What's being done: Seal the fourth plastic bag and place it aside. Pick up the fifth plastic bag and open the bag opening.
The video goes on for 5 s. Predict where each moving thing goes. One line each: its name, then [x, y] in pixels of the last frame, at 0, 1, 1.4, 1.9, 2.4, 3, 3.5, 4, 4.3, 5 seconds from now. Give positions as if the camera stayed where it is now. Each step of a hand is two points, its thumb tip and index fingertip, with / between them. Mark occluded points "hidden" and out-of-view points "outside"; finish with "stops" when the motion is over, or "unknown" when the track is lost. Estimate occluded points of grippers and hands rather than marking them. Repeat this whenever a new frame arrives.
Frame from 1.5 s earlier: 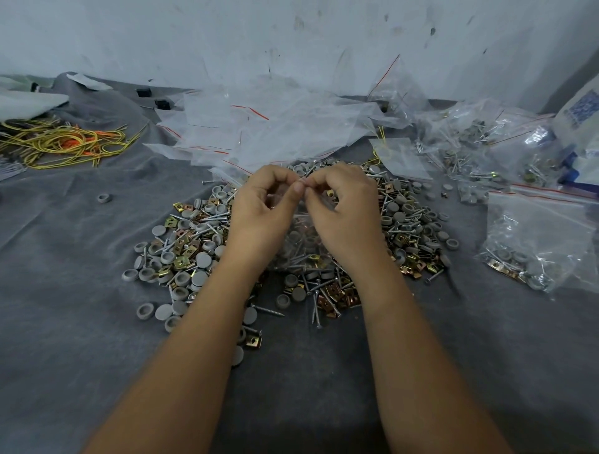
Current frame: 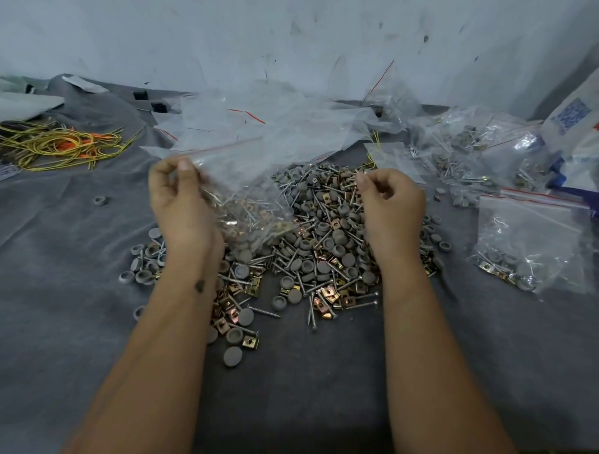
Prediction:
clear zip bag filled with hardware: [239, 201] [270, 188] [353, 157] [511, 233] [531, 249] stops
clear zip bag with red seal: hidden hidden hidden hidden hidden hidden [304, 151] [295, 173] [299, 180] [282, 184]
left hand: [191, 164]/[191, 161] [234, 144]/[247, 149] [365, 194]/[345, 181] [504, 191]/[462, 158] [384, 166]/[362, 130] [249, 149]/[228, 122] [283, 168]/[235, 136] [251, 163]/[271, 174] [250, 167]/[267, 169] [234, 175]/[220, 157]
right hand: [358, 174]/[357, 178] [307, 182]/[302, 184] [405, 151]/[400, 155] outside [388, 177]/[399, 159] [312, 149]/[316, 145] [345, 154]/[360, 126] [346, 177]/[332, 183] [357, 174]/[343, 185] [329, 188]/[319, 188]

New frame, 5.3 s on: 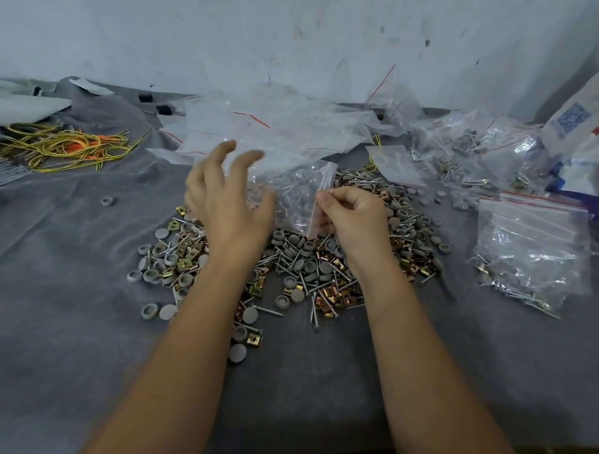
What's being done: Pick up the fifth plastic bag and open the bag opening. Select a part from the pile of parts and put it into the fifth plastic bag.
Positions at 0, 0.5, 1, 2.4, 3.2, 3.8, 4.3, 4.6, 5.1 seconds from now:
clear zip bag with red seal: [288, 192] [298, 183] [300, 180] [266, 191] [289, 200] [290, 195] [271, 197] [262, 199] [291, 197]
left hand: [271, 186]/[261, 154] [310, 205]/[313, 204] [307, 196]/[311, 195] [258, 196]/[258, 183] [286, 194]/[289, 188] [261, 186]/[247, 161] [218, 174]/[218, 162] [210, 176]/[212, 164] [300, 209]/[297, 190]
right hand: [318, 196]/[314, 202] [303, 197]/[303, 202] [312, 200]/[315, 198] [288, 234]/[290, 228] [292, 208]/[289, 202] [320, 193]/[317, 191] [306, 203]/[304, 202] [298, 209]/[291, 205] [306, 204]/[303, 207]

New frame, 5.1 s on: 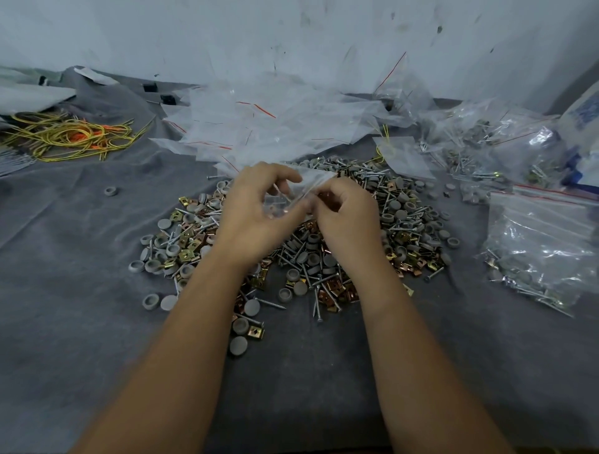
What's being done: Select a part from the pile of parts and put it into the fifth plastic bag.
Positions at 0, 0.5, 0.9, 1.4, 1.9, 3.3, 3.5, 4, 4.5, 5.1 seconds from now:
clear zip bag with red seal: [295, 187] [293, 191] [284, 176] [257, 168] [272, 191] [285, 199] [286, 199] [288, 198] [258, 172] [270, 189]
left hand: [305, 200]/[302, 180] [282, 179]/[286, 183] [296, 184]/[305, 186] [236, 164]/[253, 170] [256, 175]/[259, 175] [281, 191]/[288, 193] [283, 191]/[293, 195] [277, 184]/[290, 189] [232, 164]/[243, 158] [256, 180]/[264, 186]
right hand: [310, 195]/[307, 198] [307, 199]/[303, 190] [296, 198]/[297, 185] [317, 191]/[298, 171] [300, 216]/[287, 208] [298, 202]/[301, 201] [292, 206]/[297, 203] [305, 195]/[303, 190] [315, 204]/[303, 197] [301, 214]/[288, 201]

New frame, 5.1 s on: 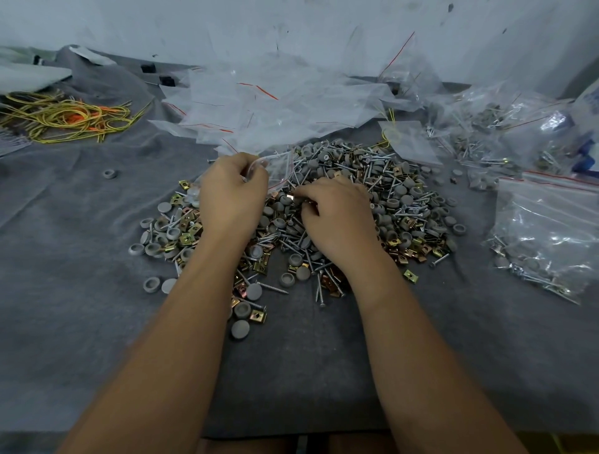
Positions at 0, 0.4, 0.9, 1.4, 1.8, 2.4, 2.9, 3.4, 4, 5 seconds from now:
clear zip bag with red seal: [272, 172] [279, 173] [289, 187] [291, 181] [270, 162] [273, 172] [274, 174] [282, 177] [293, 181] [262, 156]
left hand: [258, 162]/[266, 169] [266, 166]/[274, 167] [286, 173]/[294, 182] [288, 166]/[301, 168] [255, 150]/[264, 165] [258, 161]/[264, 175] [260, 164]/[265, 181] [272, 164]/[277, 170] [292, 173]/[300, 175] [242, 147]/[248, 146]
right hand: [304, 199]/[291, 185] [306, 185]/[305, 180] [297, 191]/[300, 184] [299, 199]/[295, 189] [325, 172]/[321, 154] [291, 206]/[288, 191] [285, 205]/[282, 195] [304, 180]/[302, 176] [298, 196]/[293, 185] [284, 215]/[281, 211]

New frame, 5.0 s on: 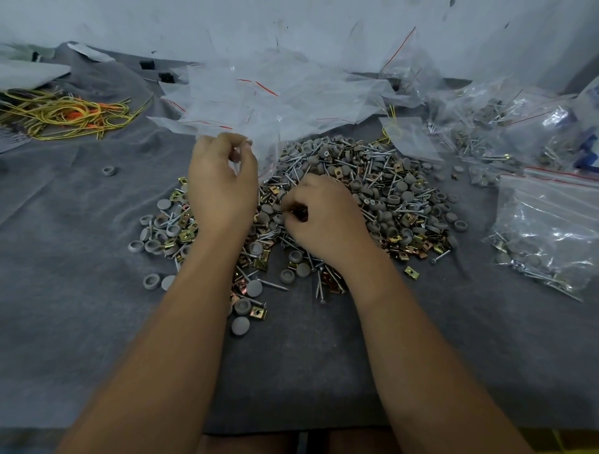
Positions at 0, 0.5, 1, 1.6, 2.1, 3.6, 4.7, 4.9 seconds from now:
clear zip bag with red seal: [262, 152] [274, 172] [277, 172] [283, 180] [289, 177] [266, 164] [278, 173] [278, 173]
left hand: [242, 143]/[247, 142] [262, 163]/[267, 171] [264, 165]/[269, 175] [276, 170]/[283, 175] [293, 171]/[307, 165] [247, 157]/[259, 157] [260, 164]/[268, 174] [261, 165]/[268, 175]
right hand: [284, 211]/[281, 208] [276, 220]/[276, 216] [273, 212]/[279, 209] [295, 182]/[297, 179] [292, 190]/[293, 175] [296, 207]/[281, 199] [289, 217]/[299, 210] [293, 210]/[302, 206]

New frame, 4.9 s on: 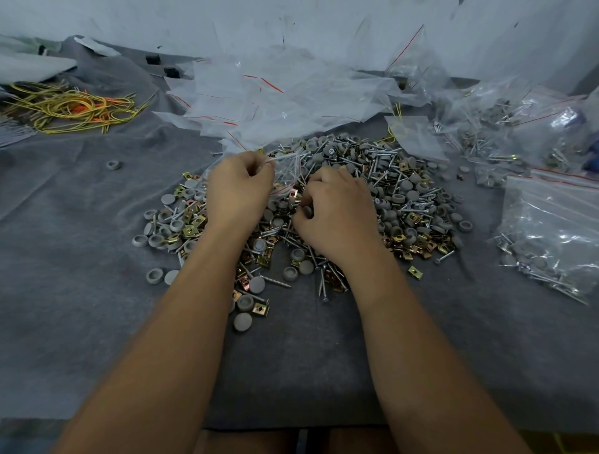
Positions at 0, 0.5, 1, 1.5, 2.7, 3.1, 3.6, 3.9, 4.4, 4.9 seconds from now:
clear zip bag with red seal: [283, 170] [283, 171] [282, 172] [293, 178] [261, 136] [282, 171] [288, 173] [291, 171] [292, 177] [293, 177]
left hand: [265, 162]/[272, 172] [265, 163]/[271, 173] [269, 159]/[273, 172] [286, 163]/[297, 163] [232, 126]/[239, 120] [266, 163]/[271, 178] [278, 161]/[281, 175] [286, 169]/[285, 185] [287, 168]/[293, 181] [293, 163]/[307, 169]
right hand: [297, 208]/[306, 204] [288, 211]/[303, 208] [307, 182]/[306, 185] [305, 182]/[304, 175] [280, 216]/[271, 213] [275, 236]/[271, 227] [300, 189]/[300, 189] [316, 177]/[313, 170] [306, 189]/[299, 180] [303, 174]/[301, 168]

